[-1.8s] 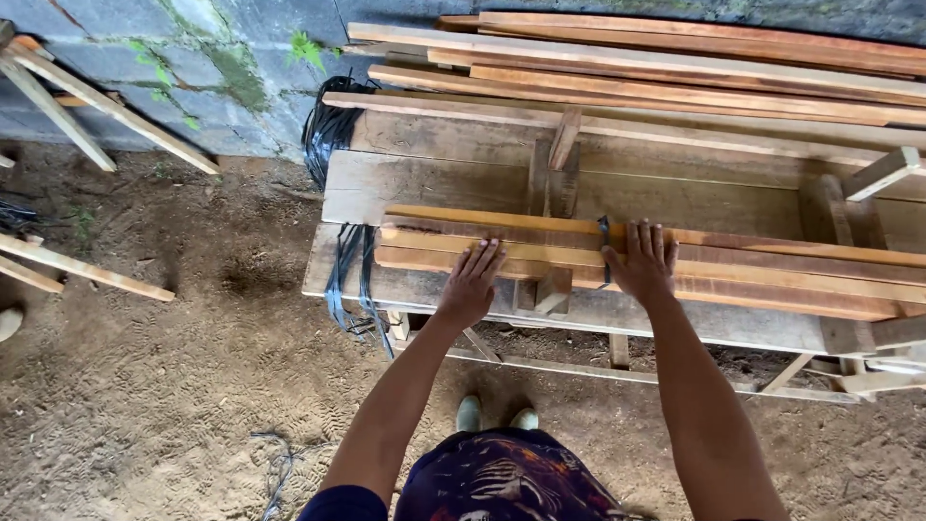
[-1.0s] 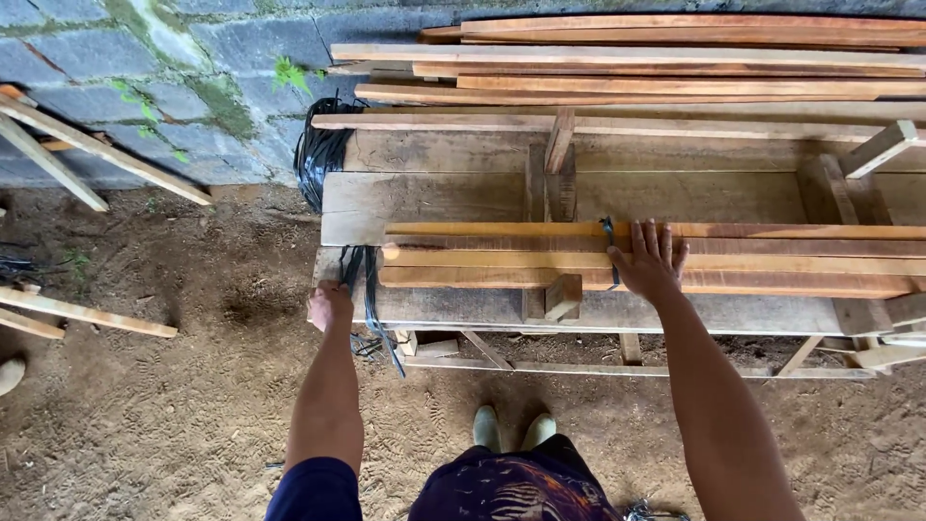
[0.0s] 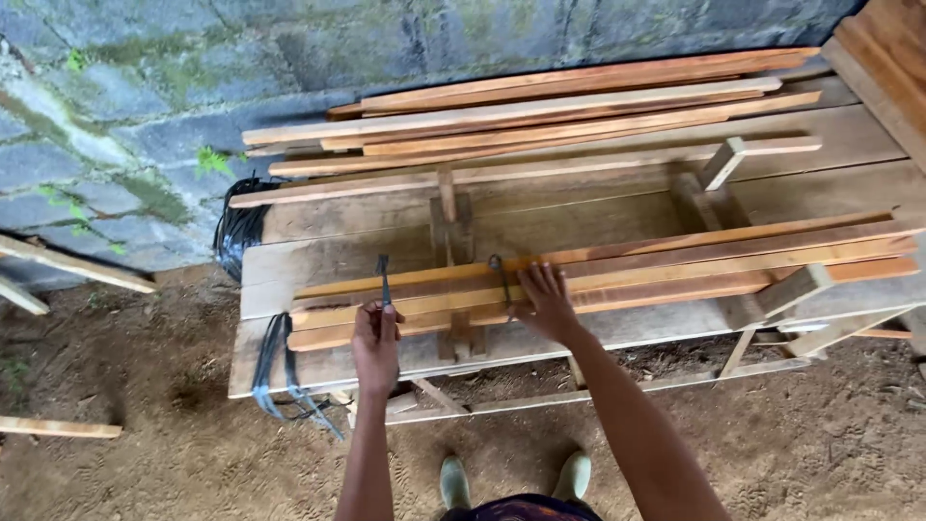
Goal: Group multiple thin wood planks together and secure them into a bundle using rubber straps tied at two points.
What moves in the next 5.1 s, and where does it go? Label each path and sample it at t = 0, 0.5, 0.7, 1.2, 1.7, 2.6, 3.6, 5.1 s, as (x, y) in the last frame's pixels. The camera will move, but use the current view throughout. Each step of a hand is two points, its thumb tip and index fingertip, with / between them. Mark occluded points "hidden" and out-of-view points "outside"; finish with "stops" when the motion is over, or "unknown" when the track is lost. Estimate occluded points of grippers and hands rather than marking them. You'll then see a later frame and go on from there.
black rubber strap: (386, 297) (546, 305) (582, 308) (614, 259) (630, 256) (671, 210) (673, 209) (656, 218)
left hand: (389, 307)/(390, 305) (556, 304)/(554, 298) (567, 305)/(567, 302) (575, 260)/(578, 261) (613, 259)/(613, 256) (663, 317)/(646, 251) (652, 309)/(655, 263) (658, 324)/(649, 314)
right hand: (509, 313)/(518, 270) (565, 326)/(555, 326) (612, 320)/(601, 309) (690, 251)/(686, 244) (650, 259)/(642, 266) (682, 229)/(682, 234) (682, 232)/(676, 227) (671, 244)/(669, 248)

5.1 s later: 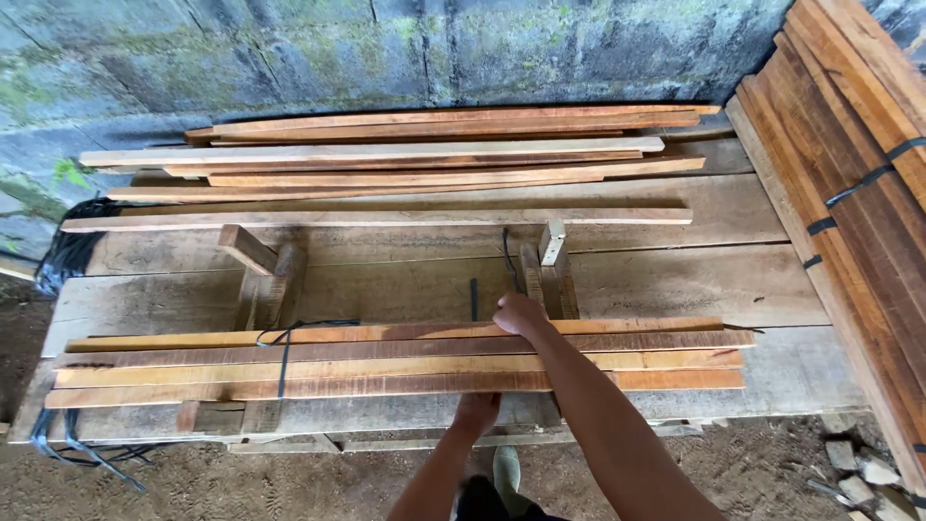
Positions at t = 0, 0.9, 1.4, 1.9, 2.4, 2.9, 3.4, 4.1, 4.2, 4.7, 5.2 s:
black rubber strap: (508, 282) (511, 350) (504, 368) (511, 363) (493, 351) (488, 356) stops
left hand: (500, 394)/(499, 380) (496, 413)/(508, 405) (488, 423)/(505, 411) (490, 390)/(503, 378) (489, 328)/(497, 322) (490, 320)/(495, 334) (489, 316)/(484, 322) (496, 316)/(487, 318) (498, 317)/(491, 318) (500, 327)/(492, 318) (495, 335)/(482, 333)
right hand: (503, 318)/(507, 320) (518, 400)/(516, 370) (507, 410)/(499, 395) (497, 341)/(489, 327) (501, 315)/(514, 327) (498, 308)/(516, 321) (494, 308)/(493, 324) (502, 310)/(501, 311) (498, 317)/(498, 320) (499, 313)/(496, 319) (511, 311)/(507, 309)

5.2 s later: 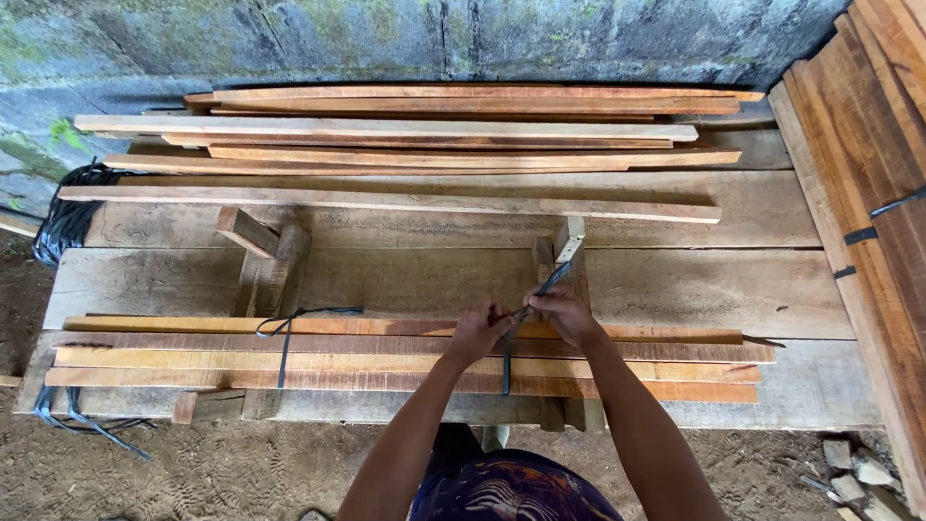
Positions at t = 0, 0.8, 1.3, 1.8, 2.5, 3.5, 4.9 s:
left hand: (511, 321)/(498, 318) (508, 318)/(510, 316) (508, 305)/(508, 306) (510, 305)/(502, 295) (498, 298)/(493, 315) (493, 280)/(504, 292) (497, 319)/(494, 348)
right hand: (529, 297)/(525, 295) (518, 299)/(520, 294) (522, 295)/(522, 293) (515, 305)/(517, 300) (529, 286)/(530, 287) (513, 274)/(503, 289) (493, 274)/(496, 290)

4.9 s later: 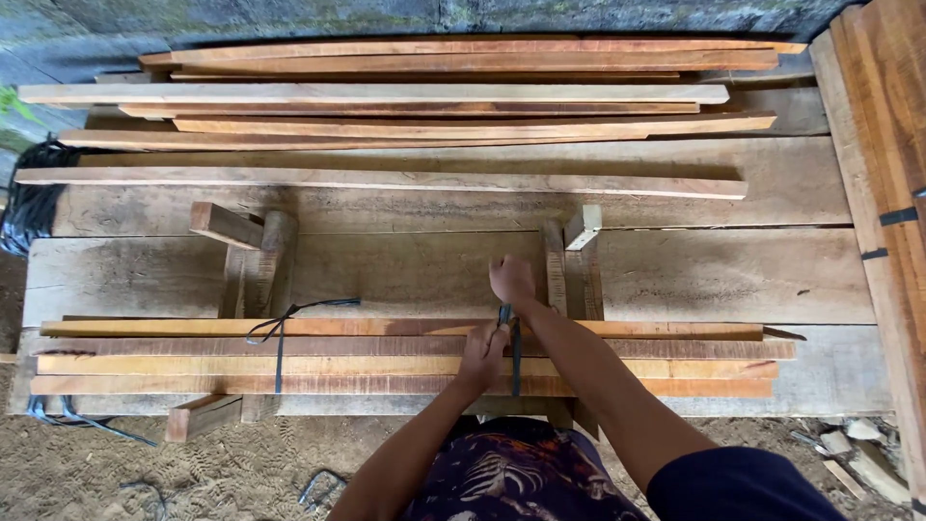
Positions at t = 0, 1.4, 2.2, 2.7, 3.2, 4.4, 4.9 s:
left hand: (503, 319)/(501, 351) (505, 308)/(507, 332) (511, 320)/(516, 343) (505, 308)/(513, 333) (507, 318)/(513, 344) (499, 291)/(500, 312) (506, 291)/(514, 314)
right hand: (497, 259)/(500, 275) (538, 255)/(539, 267) (485, 267)/(499, 286) (509, 260)/(518, 273) (486, 279)/(496, 290) (535, 319)/(529, 323) (528, 353)/(508, 326)

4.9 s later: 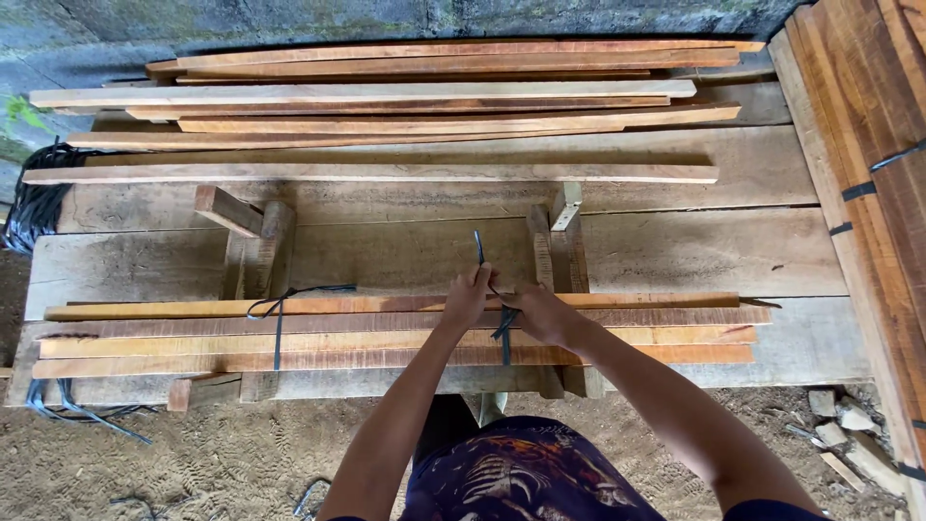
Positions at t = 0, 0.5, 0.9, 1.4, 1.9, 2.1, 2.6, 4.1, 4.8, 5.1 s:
left hand: (488, 259)/(497, 283) (496, 271)/(492, 290) (503, 280)/(495, 288) (506, 285)/(503, 280) (505, 285)/(500, 281) (508, 283)/(500, 279) (500, 297)/(494, 285) (497, 288)/(481, 290) (492, 289)/(497, 281) (498, 298)/(494, 286)
right hand: (510, 316)/(491, 293) (506, 304)/(495, 289) (527, 291)/(514, 288) (512, 274)/(511, 258) (505, 287)/(506, 273) (507, 304)/(507, 289) (509, 303)/(505, 288) (501, 289)/(504, 291) stops

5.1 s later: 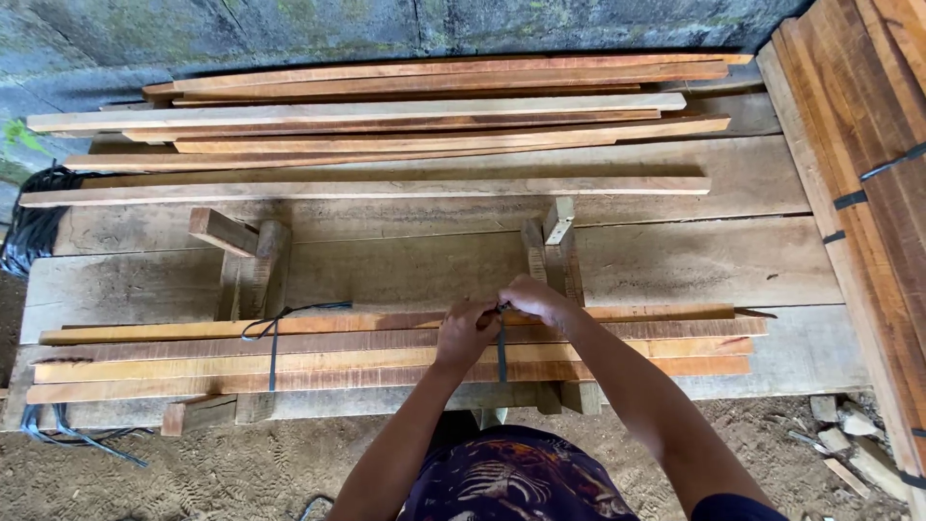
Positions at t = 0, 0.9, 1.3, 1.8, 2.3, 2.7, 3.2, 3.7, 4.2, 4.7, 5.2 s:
bundle of thin wood planks: (396, 350) (396, 350) (396, 350) (396, 350) (396, 350) (396, 350) (396, 350) (396, 350) (396, 350) (396, 350) (396, 303)
black rubber strap: (501, 334) (498, 336) (503, 333) (503, 338) (506, 338) (503, 346) (503, 340) (503, 340) (503, 340) (503, 340) (514, 298)
left hand: (498, 317)/(494, 305) (492, 311)/(490, 320) (498, 326)/(491, 334) (498, 320)/(494, 335) (500, 322)/(495, 335) (501, 327)/(496, 323) (430, 337)/(430, 300) (355, 379)/(337, 326) (329, 341)/(336, 318) (324, 349)/(338, 317) (325, 315)/(343, 279)
right hand: (501, 299)/(510, 308) (495, 288)/(502, 290) (503, 267)/(507, 272) (496, 277)/(499, 282) (494, 286)/(496, 288) (499, 278)/(502, 287) (499, 303)/(507, 293) (505, 367)/(514, 317) (531, 347)/(517, 313) (540, 350)/(520, 309) (544, 308)/(524, 272)

